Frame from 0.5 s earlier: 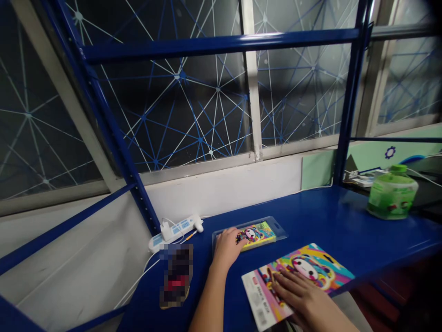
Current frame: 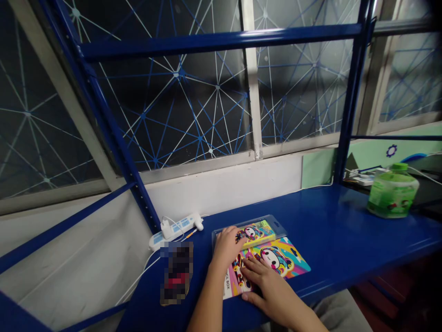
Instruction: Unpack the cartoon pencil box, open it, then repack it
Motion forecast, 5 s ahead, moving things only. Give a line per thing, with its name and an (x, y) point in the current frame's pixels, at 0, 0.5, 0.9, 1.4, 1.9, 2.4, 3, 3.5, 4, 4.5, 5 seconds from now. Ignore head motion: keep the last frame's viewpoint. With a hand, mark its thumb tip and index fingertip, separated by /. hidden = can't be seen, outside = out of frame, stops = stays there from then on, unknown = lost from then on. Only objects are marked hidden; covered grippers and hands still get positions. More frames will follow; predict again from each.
colorful cartoon pencil box with green body: (249, 235) (249, 235) (245, 224) (245, 222) (246, 221) (248, 219) (249, 241) (251, 260) (257, 261) (259, 263) (262, 266)
cartoon printed cardboard backing card: (264, 267) (266, 256) stops
left hand: (246, 239)/(242, 232) (244, 237)/(238, 228) (243, 240)/(232, 229) (241, 243)/(232, 233) (241, 243)/(230, 227) (241, 240)/(232, 225) unknown
right hand: (243, 303)/(239, 268) (262, 231)/(261, 225) (264, 237)/(257, 220) (264, 238)/(259, 225) (265, 243)/(262, 222) (262, 223)/(260, 217) (277, 264)/(270, 253) (286, 276)/(280, 270) (286, 268)/(281, 254) (287, 271)/(283, 257) (289, 255)/(285, 250)

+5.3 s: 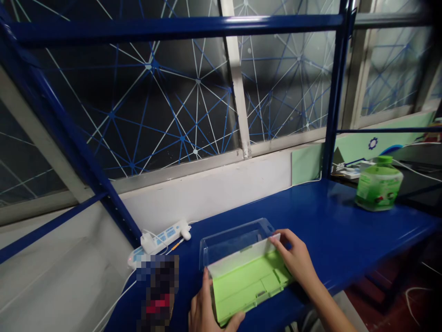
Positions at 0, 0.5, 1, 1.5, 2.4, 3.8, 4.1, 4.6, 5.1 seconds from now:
left hand: (228, 309)/(203, 272) (231, 308)/(208, 272) (229, 305)/(206, 276) (233, 308)/(213, 280) (226, 299)/(216, 280) (229, 311)/(214, 272) (231, 311)/(213, 271) (230, 312)/(211, 274) (230, 310)/(209, 273)
right hand: (273, 239)/(275, 240) (277, 245)/(274, 238) (276, 290)/(279, 239) (278, 272)/(281, 251) (281, 257)/(283, 247) (248, 266)/(246, 261) (250, 264)/(245, 261) (251, 264)/(245, 261) (246, 266)/(244, 260)

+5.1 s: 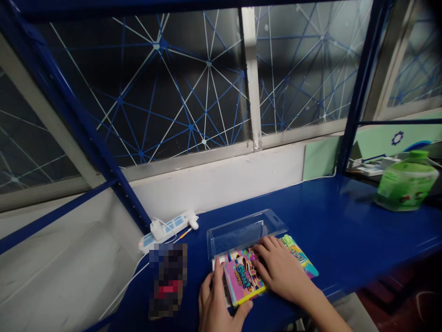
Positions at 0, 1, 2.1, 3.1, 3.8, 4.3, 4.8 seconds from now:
left hand: (237, 298)/(217, 262) (240, 296)/(218, 264) (219, 304)/(231, 326) (231, 296)/(231, 281) (227, 293)/(230, 281) (216, 287)/(218, 272) (218, 293)/(212, 269)
right hand: (255, 259)/(253, 252) (261, 251)/(254, 250) (312, 285)/(301, 247) (310, 267)/(298, 249) (312, 263)/(301, 257) (312, 286)/(299, 255) (302, 264)/(296, 249)

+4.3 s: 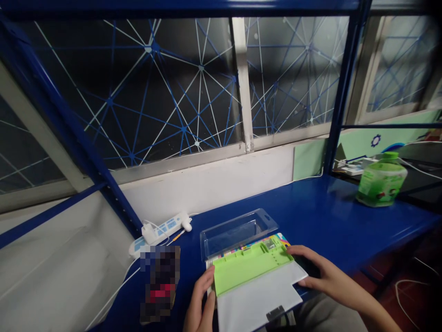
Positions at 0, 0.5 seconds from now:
right hand: (300, 280)/(289, 252) (291, 260)/(286, 246)

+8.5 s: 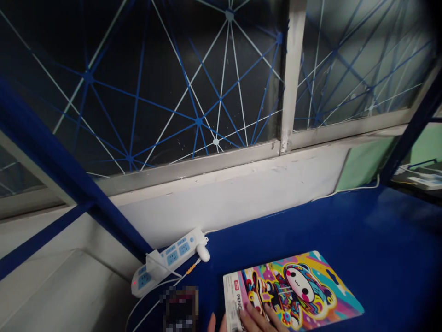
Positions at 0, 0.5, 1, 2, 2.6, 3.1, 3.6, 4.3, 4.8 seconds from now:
colorful cartoon pencil box with green body: hidden hidden hidden (291, 306) (289, 331) (295, 323) (290, 317) (300, 328) (292, 327)
cartoon printed cardboard backing card: hidden (288, 299) (292, 308) (303, 322) outside outside (299, 330) (303, 316) outside
clear plastic blister tray: hidden hidden hidden (297, 311) outside (301, 328) (296, 320) (305, 325) (298, 330)

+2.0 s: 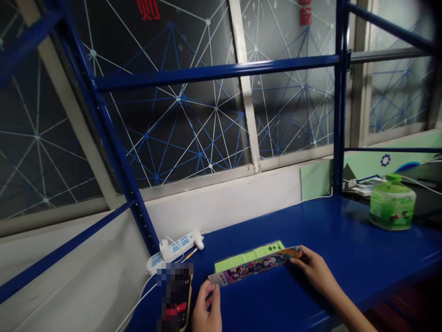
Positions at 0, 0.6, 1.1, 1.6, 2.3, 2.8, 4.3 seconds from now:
colorful cartoon pencil box with green body: (249, 258) (249, 276) (254, 273) (250, 267) (252, 266) (252, 275) (259, 268)
cartoon printed cardboard backing card: (256, 267) (258, 285) (260, 282) (254, 273) (254, 260) (257, 283) (266, 275)
clear plastic blister tray: (253, 261) (254, 278) (257, 275) (253, 268) (255, 265) (255, 276) (263, 270)
left hand: (216, 283)/(212, 280) (225, 288)/(213, 278) (234, 289)/(219, 276) (222, 288)/(216, 270) (222, 289)/(216, 276) (228, 293)/(218, 272) (230, 294)/(223, 298)
right hand: (292, 259)/(298, 263) (298, 300)/(279, 258) (286, 275)/(283, 261) (280, 269)/(281, 255) (288, 276)/(285, 253) (285, 283)/(279, 257) (297, 259)/(300, 255)

